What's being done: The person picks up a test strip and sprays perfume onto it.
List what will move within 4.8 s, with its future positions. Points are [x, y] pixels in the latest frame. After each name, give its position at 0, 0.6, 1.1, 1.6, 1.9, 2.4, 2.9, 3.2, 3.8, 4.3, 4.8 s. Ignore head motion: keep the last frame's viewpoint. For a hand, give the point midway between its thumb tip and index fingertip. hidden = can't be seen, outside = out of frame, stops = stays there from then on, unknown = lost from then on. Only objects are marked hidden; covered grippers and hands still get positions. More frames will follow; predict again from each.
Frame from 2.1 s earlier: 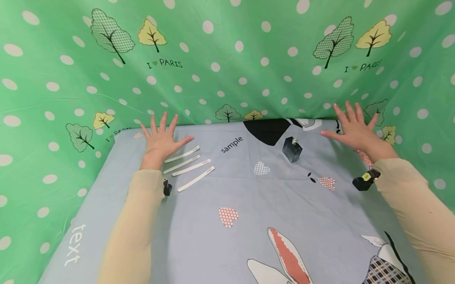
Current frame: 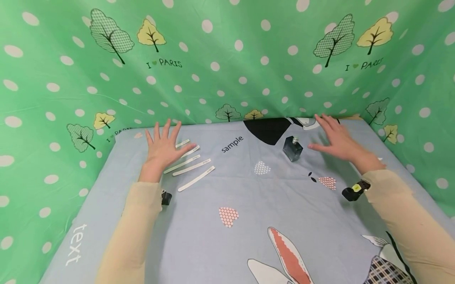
left hand: [183, 132] [187, 134] [192, 137] [192, 143] [190, 146] [185, 155] [178, 163] [178, 168] [177, 175] [176, 180] [179, 184]
right hand: [311, 129] [306, 135] [302, 141] [297, 142] [295, 143] [292, 143] [289, 143] stops

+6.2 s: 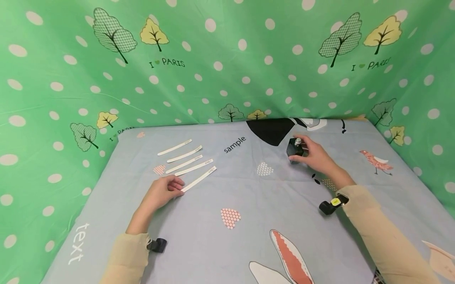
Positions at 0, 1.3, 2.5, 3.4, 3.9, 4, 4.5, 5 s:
dark glass perfume bottle: [296, 149] [294, 146] [276, 146] [281, 147] [283, 149] [283, 149] [282, 153] [281, 154]
white paper test strip: [199, 179] [203, 172] [235, 139] [237, 129] [233, 129] [232, 129] [229, 131] [227, 131]
left hand: [179, 190] [182, 181] [213, 145] [215, 137] [211, 135] [211, 136] [208, 137] [206, 138]
right hand: [291, 146] [294, 140] [267, 141] [270, 141] [274, 143] [274, 144] [272, 147] [272, 148]

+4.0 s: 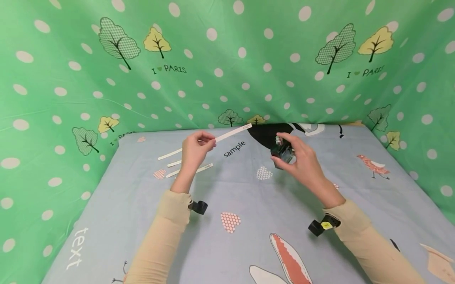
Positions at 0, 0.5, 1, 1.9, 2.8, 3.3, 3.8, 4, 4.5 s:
white paper test strip: [232, 133] [230, 135] [228, 135] [229, 134] [232, 136] [227, 136] [225, 138] stops
left hand: [211, 139] [209, 141] [206, 141] [208, 140] [211, 140] [212, 142] [210, 144] [207, 144] [199, 144]

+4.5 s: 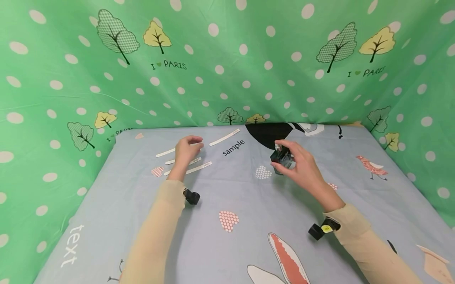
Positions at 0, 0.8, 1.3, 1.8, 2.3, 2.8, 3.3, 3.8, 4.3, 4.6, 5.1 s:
white paper test strip: [195, 169] [195, 169] [195, 169] [195, 169] [195, 169] [194, 167] [194, 164] [197, 160] [200, 151] [204, 149] [209, 148]
left hand: [198, 142] [187, 144] [176, 152] [171, 165] [171, 172] [171, 175] [171, 175] [175, 170] [180, 163] [183, 161] [188, 158]

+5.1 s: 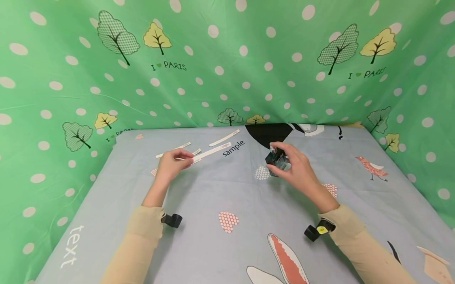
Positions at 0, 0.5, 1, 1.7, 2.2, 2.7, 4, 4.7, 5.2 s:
white paper test strip: [211, 151] [215, 151] [218, 149] [221, 148] [222, 148] [225, 145] [229, 140] stops
left hand: [188, 159] [192, 158] [195, 157] [198, 155] [200, 155] [202, 153] [209, 147] [212, 148] [214, 149]

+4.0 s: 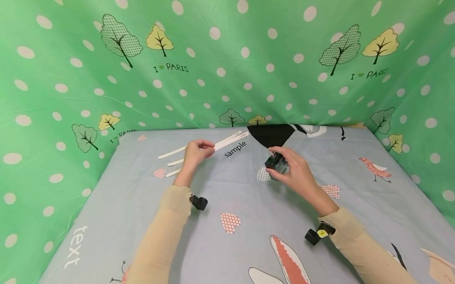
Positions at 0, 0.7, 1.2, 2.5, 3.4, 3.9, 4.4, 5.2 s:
white paper test strip: [173, 172] [173, 172] [173, 172] [173, 172] [173, 172] [173, 172] [173, 172] [185, 168]
left hand: [211, 148] [214, 149] [216, 150] [197, 150] [184, 154] [178, 158] [168, 164] [167, 177]

